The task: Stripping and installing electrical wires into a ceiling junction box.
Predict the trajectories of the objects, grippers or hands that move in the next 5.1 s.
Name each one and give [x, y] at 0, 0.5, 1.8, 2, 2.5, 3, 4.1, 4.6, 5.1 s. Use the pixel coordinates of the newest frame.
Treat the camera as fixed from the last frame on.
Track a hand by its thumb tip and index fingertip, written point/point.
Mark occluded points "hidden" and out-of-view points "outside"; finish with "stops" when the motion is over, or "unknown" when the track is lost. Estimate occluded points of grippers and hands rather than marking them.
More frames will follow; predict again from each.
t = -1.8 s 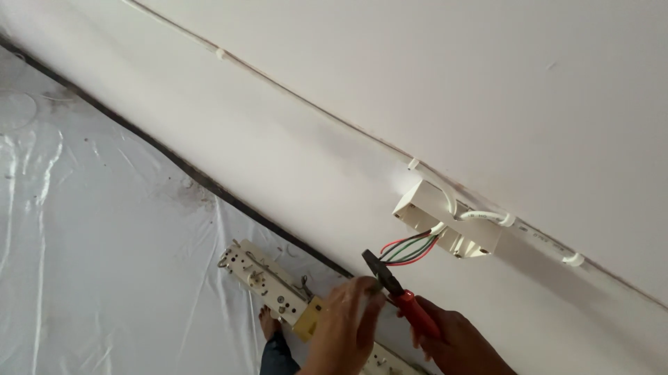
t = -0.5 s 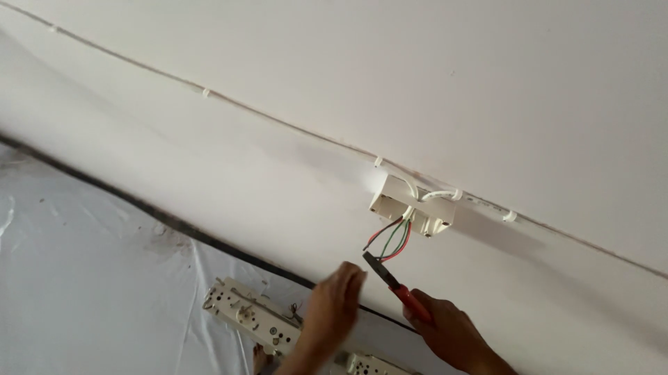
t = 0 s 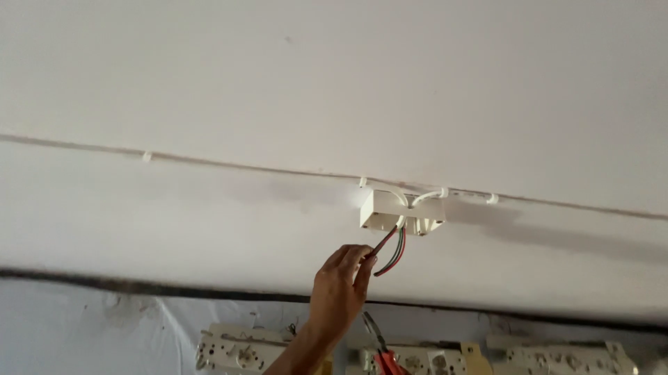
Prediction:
red-handled pliers: [426, 306] [454, 342] [391, 298] [394, 292] [390, 288] [392, 289] [394, 260] [394, 258] [426, 278]
bunch of red, green and black wires: [389, 248] [386, 255] [393, 228] [395, 225] [388, 226] [395, 226] hidden hidden [392, 228]
left hand: [376, 262]/[368, 253] [382, 271]/[373, 265] [402, 261]/[398, 257] [404, 262]/[399, 253] [382, 267]/[394, 254] [397, 261]/[398, 253] [409, 257]/[390, 247] [408, 257]/[386, 251] [406, 252]/[371, 235]

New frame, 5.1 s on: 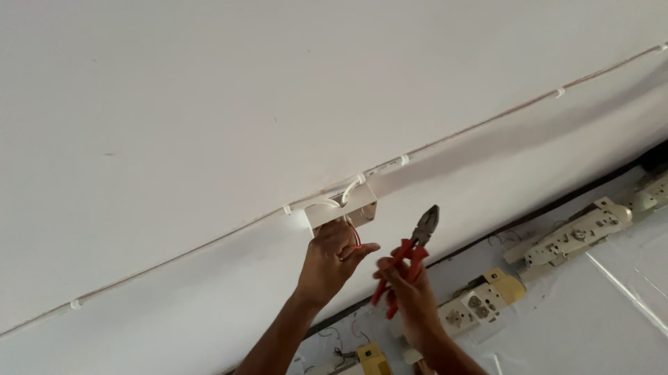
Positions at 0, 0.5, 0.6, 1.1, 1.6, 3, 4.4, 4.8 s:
red-handled pliers: [412, 253] [401, 256] [414, 257] [415, 248] [392, 268] [388, 260] [428, 275] [387, 258]
bunch of red, green and black wires: [353, 235] [353, 238] [355, 237] hidden hidden hidden [359, 258] [349, 233]
left hand: [376, 247]/[339, 253] [360, 283]/[357, 257] [368, 281]/[368, 252] [366, 251]/[370, 251] [379, 236]/[373, 239] [365, 239]/[371, 238] [372, 248]/[366, 245] [356, 264]/[366, 252]
right hand: [388, 259]/[391, 249] [373, 270]/[379, 258] [382, 268]/[389, 256] [386, 261]/[388, 256] [387, 284]/[384, 261] [383, 268]/[386, 254] [403, 274]/[401, 274] [362, 268]/[366, 268]

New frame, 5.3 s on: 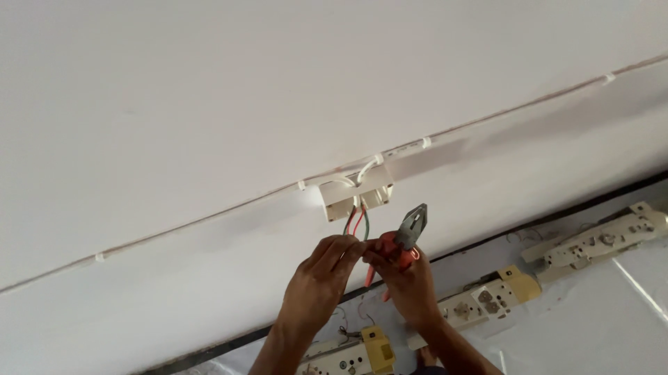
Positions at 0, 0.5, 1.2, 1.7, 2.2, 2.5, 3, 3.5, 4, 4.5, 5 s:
red-handled pliers: [401, 247] [388, 236] [378, 218] [382, 218] [392, 225] [392, 217] [380, 210] [383, 218] [382, 219] [381, 208] [393, 222]
bunch of red, green and black wires: [356, 225] [352, 220] [356, 200] [360, 198] [358, 201] [356, 203] [351, 205] [351, 204] [346, 204] [349, 202] [352, 210]
left hand: [350, 263]/[362, 242] [348, 245]/[348, 234] [351, 230]/[350, 222] [360, 230]/[360, 218] [360, 231]/[356, 227] [362, 235]/[353, 229] [359, 241]/[358, 234] [359, 247]/[350, 231] [358, 235]/[365, 240] [356, 237]/[354, 227] [365, 239]/[373, 247]
right hand: [370, 252]/[371, 252] [360, 238]/[359, 229] [372, 222]/[366, 210] [371, 223]/[368, 212] [377, 227]/[370, 215] [383, 225]/[371, 214] [373, 222]/[363, 211] [377, 226]/[362, 216] [376, 215]/[361, 213] [373, 220]/[363, 209] [381, 225]/[371, 220]

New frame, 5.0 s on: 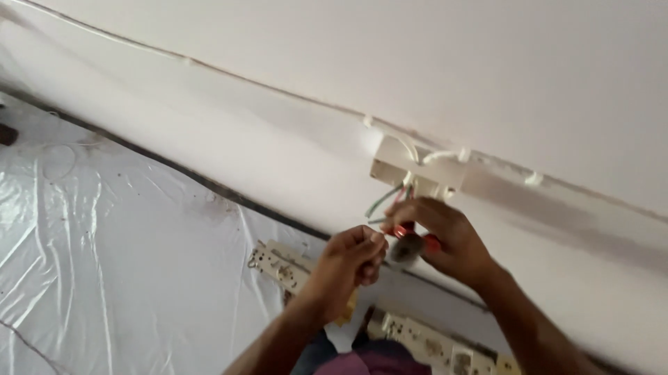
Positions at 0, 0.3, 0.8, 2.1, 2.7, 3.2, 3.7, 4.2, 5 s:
red-handled pliers: [412, 245] [446, 249] [421, 314] [409, 323] [412, 334] [405, 324] [414, 324] [430, 328] [440, 345]
bunch of red, green and black wires: [388, 201] [387, 206] [386, 207] [389, 213] [383, 214] [385, 211] [392, 211] [384, 215] [376, 225]
left hand: [377, 235]/[378, 248] [379, 241]/[384, 217] [368, 232]/[392, 234] [366, 239]/[380, 245] [370, 250]/[378, 251] [370, 248]/[387, 246] [371, 244]/[387, 245] [367, 253]/[380, 252] [349, 223]/[360, 221]
right hand: [400, 237]/[394, 225] [405, 247]/[414, 235] [400, 353]/[413, 317] [396, 373]/[408, 320] [408, 359]/[416, 327] [400, 343]/[405, 327] [411, 346]/[408, 330] [420, 372]/[433, 333] [402, 361]/[427, 333]

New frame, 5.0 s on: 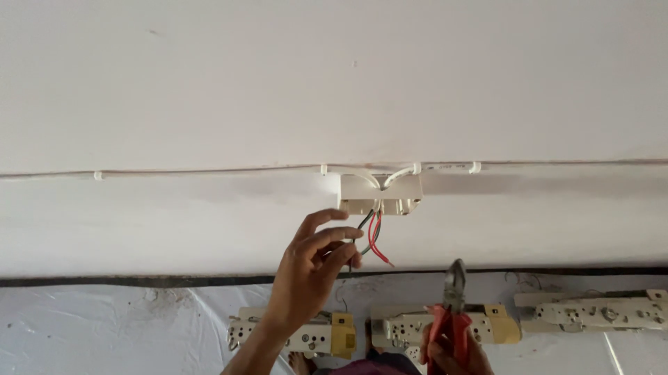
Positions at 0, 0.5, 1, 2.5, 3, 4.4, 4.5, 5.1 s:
red-handled pliers: [452, 311] [422, 286] [415, 275] [402, 258] [398, 259] [442, 262] [450, 264] [420, 245]
bunch of red, green and black wires: [373, 236] [386, 239] [389, 243] [381, 255] [379, 255] [375, 246] [376, 243] [373, 234]
left hand: [349, 246]/[357, 239] [396, 247]/[398, 240] [405, 248]/[404, 243] [393, 234]/[398, 239] [380, 236]/[381, 242] [384, 235]/[349, 250] [386, 247]/[350, 253] [376, 247]/[373, 235]
right hand: [430, 342]/[436, 306] [412, 316]/[412, 279] [406, 301]/[419, 255] [402, 266]/[407, 244] [396, 270]/[400, 251] [421, 264]/[420, 249] [425, 264]/[427, 251] [387, 239]/[387, 244]

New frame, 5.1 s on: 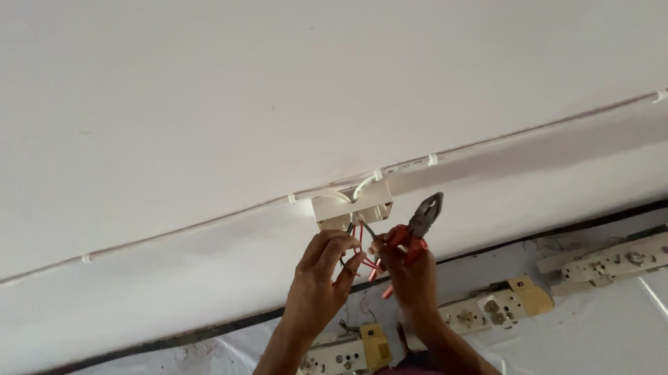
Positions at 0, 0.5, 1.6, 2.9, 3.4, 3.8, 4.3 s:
red-handled pliers: [409, 240] [431, 259] [407, 269] [399, 264] [420, 259] [413, 274] [396, 271]
bunch of red, green and black wires: [358, 243] [373, 257] [399, 235] hidden [394, 237] stops
left hand: [361, 256]/[354, 246] [370, 256]/[385, 244] [394, 239]/[390, 241] [388, 239]/[392, 233] [388, 240]/[391, 232] [387, 243]/[384, 240] [388, 240]/[387, 237]
right hand: [375, 242]/[378, 247] [398, 257]/[399, 259] [395, 298]/[401, 257] [391, 280]/[385, 285] [407, 275]/[395, 286] [410, 296]/[400, 290] [393, 294]/[392, 273]

